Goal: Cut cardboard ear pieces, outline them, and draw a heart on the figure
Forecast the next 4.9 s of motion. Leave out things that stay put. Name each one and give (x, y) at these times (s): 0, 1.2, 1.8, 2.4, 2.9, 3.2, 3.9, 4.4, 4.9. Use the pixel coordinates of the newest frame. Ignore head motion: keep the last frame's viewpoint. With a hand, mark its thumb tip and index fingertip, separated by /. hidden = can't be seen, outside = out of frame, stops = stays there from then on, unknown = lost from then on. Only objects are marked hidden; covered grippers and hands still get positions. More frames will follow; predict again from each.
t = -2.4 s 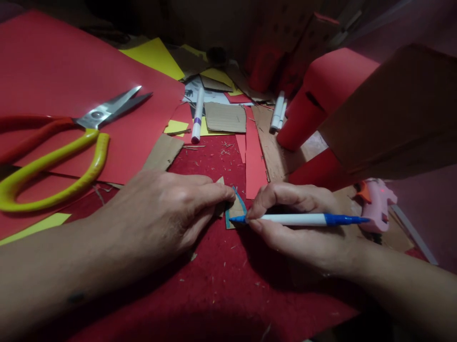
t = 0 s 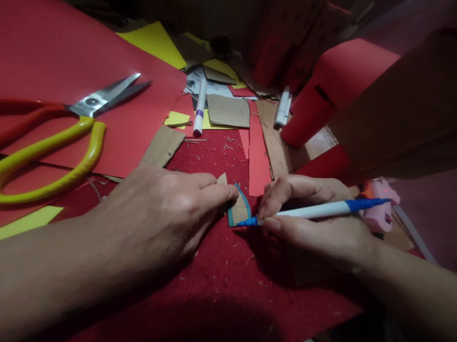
blue and white marker pen: (314, 212) (333, 207) (324, 215) (319, 211) (319, 209) (279, 211) (267, 213) (269, 204) (325, 219)
pointed cardboard ear piece: (240, 208) (240, 207) (238, 206) (238, 205) (239, 206) (239, 206) (237, 192) stops
pointed cardboard ear piece: (222, 179) (222, 179) (222, 179) (222, 179) (222, 179) (219, 199) (221, 217) (232, 241) (234, 251)
left hand: (216, 197)/(224, 210) (217, 196)/(224, 210) (201, 250)/(245, 238) (211, 242)/(243, 220) (228, 205)/(224, 172) (211, 197)/(211, 200) (219, 223)/(202, 233) (234, 259)/(210, 250) (241, 307)/(241, 249)
right hand: (252, 223)/(265, 228) (265, 214)/(283, 219) (270, 216)/(277, 222) (263, 206)/(267, 209) (256, 203)/(255, 202) (247, 225)/(244, 186) (243, 207)/(235, 196) (246, 200)/(239, 188) (257, 227)/(266, 215)

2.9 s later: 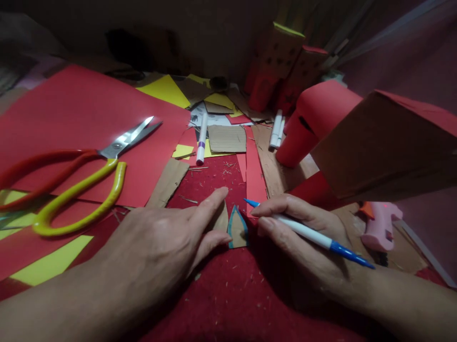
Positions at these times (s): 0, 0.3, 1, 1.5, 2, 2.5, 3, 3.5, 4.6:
blue and white marker pen: (307, 233) (274, 232) (262, 235) (265, 226) (310, 243) (295, 257) (294, 257) (295, 258) (299, 259)
pointed cardboard ear piece: (237, 229) (237, 229) (235, 216) (236, 214) stops
pointed cardboard ear piece: (221, 219) (220, 222) (222, 240) (233, 264) (234, 274) (234, 271) stops
left hand: (226, 231)/(223, 197) (212, 221)/(214, 221) (218, 247)/(205, 255) (232, 282)/(214, 272) (239, 329)/(240, 271) (231, 306)/(232, 261) (227, 304)/(230, 258) (224, 292)/(232, 257) (210, 294)/(231, 257)
right hand: (252, 226)/(249, 227) (246, 247)/(241, 211) (241, 230)/(233, 220) (244, 222)/(237, 212) (250, 252)/(259, 239) (244, 252)/(253, 263) (240, 248)/(247, 257) (241, 248)/(247, 257) (246, 251)/(251, 264)

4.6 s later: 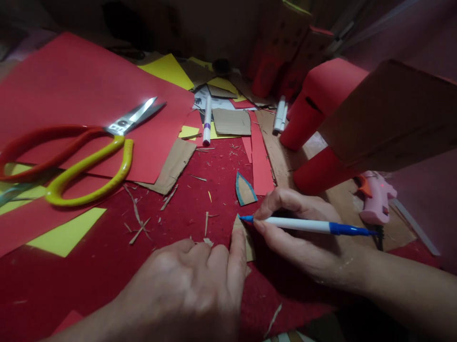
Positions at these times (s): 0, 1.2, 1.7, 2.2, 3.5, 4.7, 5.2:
blue and white marker pen: (306, 225) (309, 224) (314, 226) (317, 229) (314, 225) (323, 232) (325, 230)
right hand: (255, 223)/(261, 232) (257, 224)/(264, 233) (262, 227)/(268, 235) (268, 235)/(270, 244) (260, 224)/(267, 233) (270, 234)/(274, 243) (271, 233)/(274, 245)

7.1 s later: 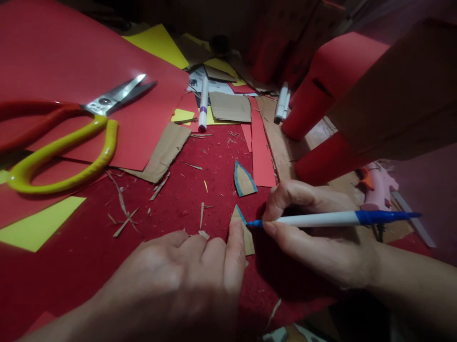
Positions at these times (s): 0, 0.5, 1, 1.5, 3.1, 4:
blue and white marker pen: (331, 219) (333, 220) (339, 221) (337, 221) (341, 223) (348, 229)
right hand: (270, 224)/(277, 231) (269, 226)/(276, 235) (274, 225)/(282, 233) (271, 227)/(279, 235) (274, 235)/(287, 247) (278, 238)/(292, 252)

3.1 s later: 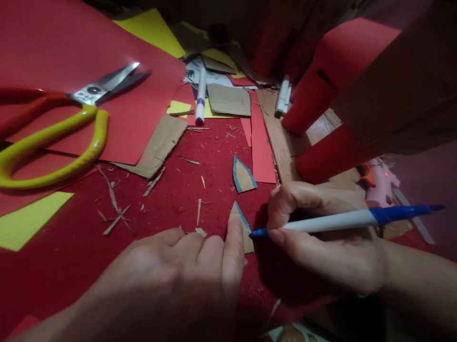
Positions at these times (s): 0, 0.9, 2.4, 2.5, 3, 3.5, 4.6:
blue and white marker pen: (345, 220) (352, 226) (351, 233) (352, 232) (350, 231) (350, 233) (349, 238)
right hand: (274, 232)/(288, 245) (278, 236)/(293, 250) (279, 239)/(290, 253) (278, 237)/(288, 252) (277, 232)/(285, 244) (279, 240)/(288, 255) (277, 250)/(298, 267)

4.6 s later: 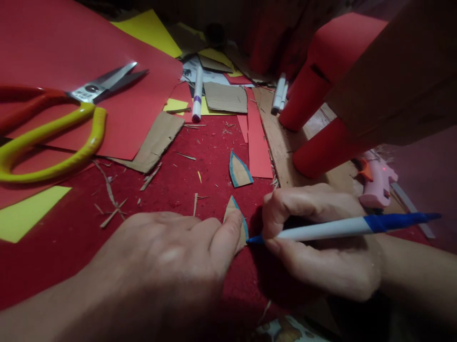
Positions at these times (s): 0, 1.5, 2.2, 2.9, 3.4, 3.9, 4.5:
blue and white marker pen: (343, 228) (336, 216) (338, 214) (345, 227) (341, 219) (348, 231) (352, 227)
right hand: (273, 243)/(292, 257) (264, 224)/(274, 232) (262, 222)/(273, 230) (271, 237)/(284, 251) (264, 226)/(274, 231) (271, 242)/(287, 257) (271, 236)/(287, 248)

